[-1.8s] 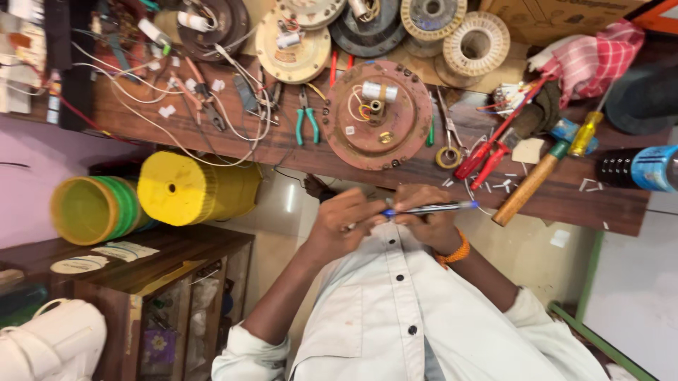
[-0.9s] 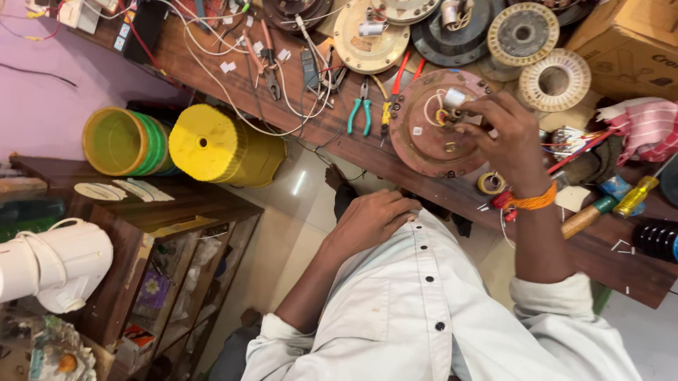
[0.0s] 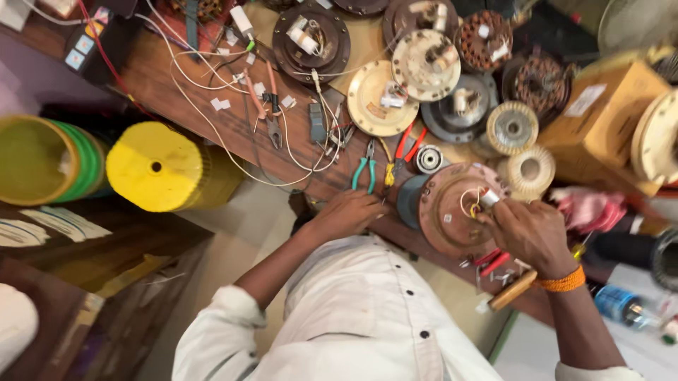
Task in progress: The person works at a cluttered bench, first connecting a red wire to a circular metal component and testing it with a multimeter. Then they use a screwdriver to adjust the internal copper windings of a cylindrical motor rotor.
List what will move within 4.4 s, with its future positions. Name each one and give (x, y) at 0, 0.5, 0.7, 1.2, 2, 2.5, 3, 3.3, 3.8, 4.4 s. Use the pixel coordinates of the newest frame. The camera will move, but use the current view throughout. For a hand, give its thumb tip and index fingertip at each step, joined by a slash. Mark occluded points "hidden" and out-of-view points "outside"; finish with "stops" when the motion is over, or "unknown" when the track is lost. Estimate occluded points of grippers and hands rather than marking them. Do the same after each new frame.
reddish-brown round fan motor housing: (464, 211) (425, 40) (372, 2) (360, 17) (357, 31) stops
copper-wound rotor with shaft: hidden hidden hidden hidden outside outside (661, 226) (480, 232) (461, 208) (455, 209)
left hand: (379, 220)/(387, 211) (301, 193)/(293, 169) (257, 204)/(239, 178) (221, 225)/(231, 205) (344, 198)/(349, 188) (345, 234)/(350, 224) (396, 228)/(402, 220) (467, 246)/(475, 194) (449, 217)/(453, 195) (442, 212)/(446, 186)
right hand: (480, 216)/(499, 213) (479, 25)/(503, 43) outside outside outside outside outside/(673, 217) (506, 228)/(485, 207) (497, 243)/(494, 239) (471, 240)/(467, 235)

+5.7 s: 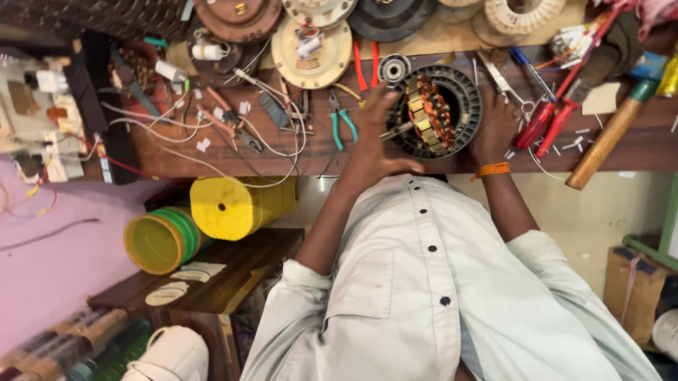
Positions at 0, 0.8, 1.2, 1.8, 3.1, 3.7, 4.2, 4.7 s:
copper-wound rotor with shaft: (429, 114) (441, 111) (443, 113) (443, 113) (423, 119) (431, 114) (445, 107) (450, 107)
green-handled screwdriver: (477, 85) (551, 138) (484, 153) (487, 155) (495, 171) (466, 186) (514, 169) (506, 158)
left hand: (424, 169)/(392, 93) (462, 149)/(420, 70) (465, 151)/(422, 68) (462, 151)/(423, 68) (434, 163)/(407, 81) (441, 150)/(410, 74) (464, 144)/(423, 66) (466, 148)/(428, 70)
right hand: (478, 107)/(484, 73) (549, 143)/(581, 127) (474, 155)/(499, 159) (456, 141)/(471, 134) (481, 173)/(492, 159) (448, 173)/(460, 166) (490, 155)/(506, 151) (480, 144)/(497, 141)

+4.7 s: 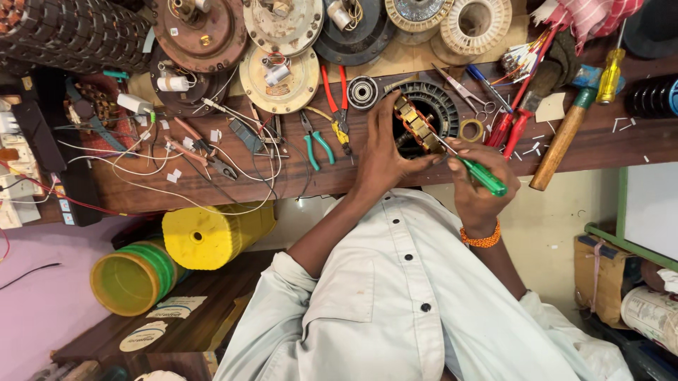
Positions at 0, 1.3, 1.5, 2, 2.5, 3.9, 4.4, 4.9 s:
copper-wound rotor with shaft: (418, 124) (435, 129) (431, 131) (427, 125) (428, 127) (432, 117) (432, 124) (429, 125)
green-handled screwdriver: (475, 169) (496, 144) (495, 131) (493, 130) (475, 161) (467, 159) (505, 131) (492, 145)
left hand: (437, 162)/(395, 91) (435, 149)/(450, 94) (426, 135)/(441, 101) (433, 141)/(445, 105) (435, 142)/(443, 112) (438, 131)/(442, 99) (423, 133)/(430, 101) (427, 139)/(437, 105)
right hand: (450, 158)/(465, 154) (473, 139)/(488, 130) (468, 131)/(482, 113) (469, 130)/(482, 114) (449, 149)/(457, 147) (446, 149)/(454, 137) (486, 124)/(486, 115) (475, 142)/(478, 130)

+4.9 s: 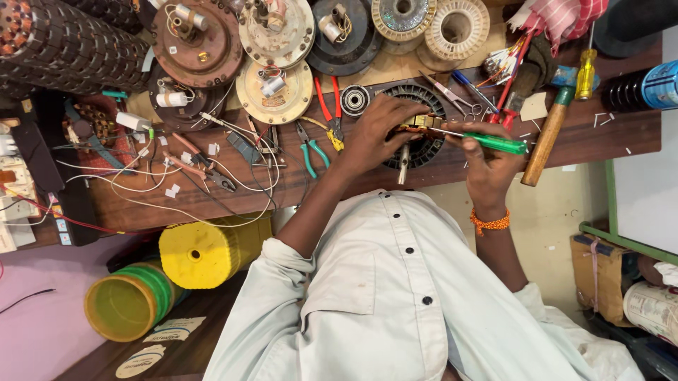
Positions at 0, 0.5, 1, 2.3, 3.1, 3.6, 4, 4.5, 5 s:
green-handled screwdriver: (482, 140) (468, 145) (474, 142) (474, 136) (484, 124) (484, 139) (473, 133) (467, 137) (490, 117)
left hand: (419, 139)/(427, 106) (424, 138)/(431, 112) (423, 140)/(427, 103) (421, 135)/(423, 105) (417, 134)/(421, 106) (418, 138)/(420, 93) (417, 132)/(418, 107) (421, 135)/(419, 107) (402, 139)/(401, 105)
right hand: (465, 138)/(467, 127) (446, 136)/(450, 131) (450, 133)/(454, 128) (450, 133)/(455, 127) (466, 124)/(470, 115) (464, 138)/(470, 129) (449, 134)/(455, 125) (447, 131)/(447, 122) (467, 116)/(472, 104)

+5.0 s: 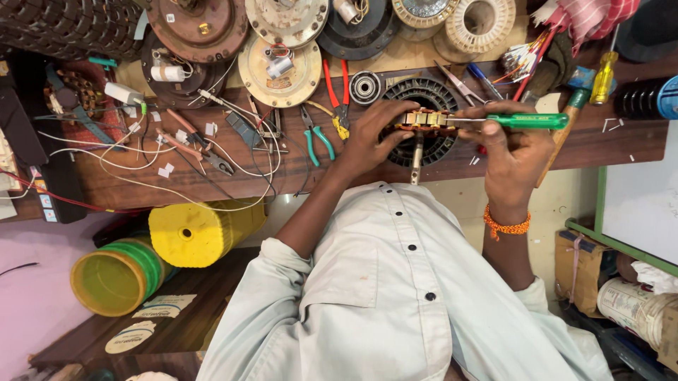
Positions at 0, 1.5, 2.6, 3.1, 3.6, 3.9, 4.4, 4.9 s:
copper-wound rotor with shaft: (426, 121) (427, 120) (421, 134) (425, 133) (424, 134) (421, 136) stops
green-handled screwdriver: (511, 122) (512, 128) (498, 141) (524, 150) (488, 152) (482, 144) stops
left hand: (414, 135)/(417, 99) (422, 136)/(427, 105) (422, 155)/(425, 113) (416, 156)/(433, 127) (424, 163)/(435, 125) (424, 161)/(439, 128) (420, 163)/(434, 131) (418, 162)/(432, 130)
right hand: (488, 119)/(493, 106) (491, 127)/(497, 117) (478, 136)/(478, 128) (510, 145)/(513, 136) (465, 150)/(474, 137) (453, 141)/(461, 131) (461, 142)/(466, 132) (464, 138)/(466, 128)

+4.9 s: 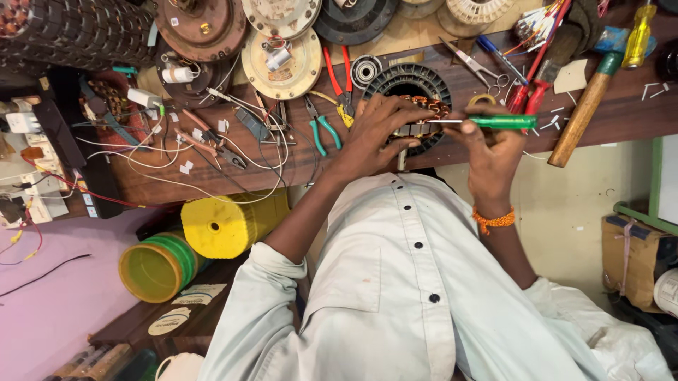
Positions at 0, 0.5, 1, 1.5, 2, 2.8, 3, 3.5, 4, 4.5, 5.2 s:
green-handled screwdriver: (485, 122) (512, 114) (500, 131) (496, 153) (486, 156) (489, 161) (512, 156) (492, 117) (499, 96) (509, 134) (485, 123)
left hand: (421, 145)/(433, 111) (417, 139)/(419, 90) (426, 135)/(428, 101) (427, 149)/(430, 105) (426, 149)/(432, 115) (432, 147)/(438, 115) (431, 149)/(432, 108) (432, 146)/(440, 110) (409, 140)/(407, 98) (403, 143)/(419, 110) (433, 148)/(438, 114)
right hand: (465, 116)/(469, 106) (500, 110)/(496, 99) (490, 129)/(485, 115) (481, 151)/(482, 135) (468, 152)/(469, 139) (476, 156)/(476, 142) (505, 153)/(503, 134) (473, 115)/(471, 99) (504, 88)/(489, 87) (497, 133)/(496, 118) (458, 122)/(458, 114)

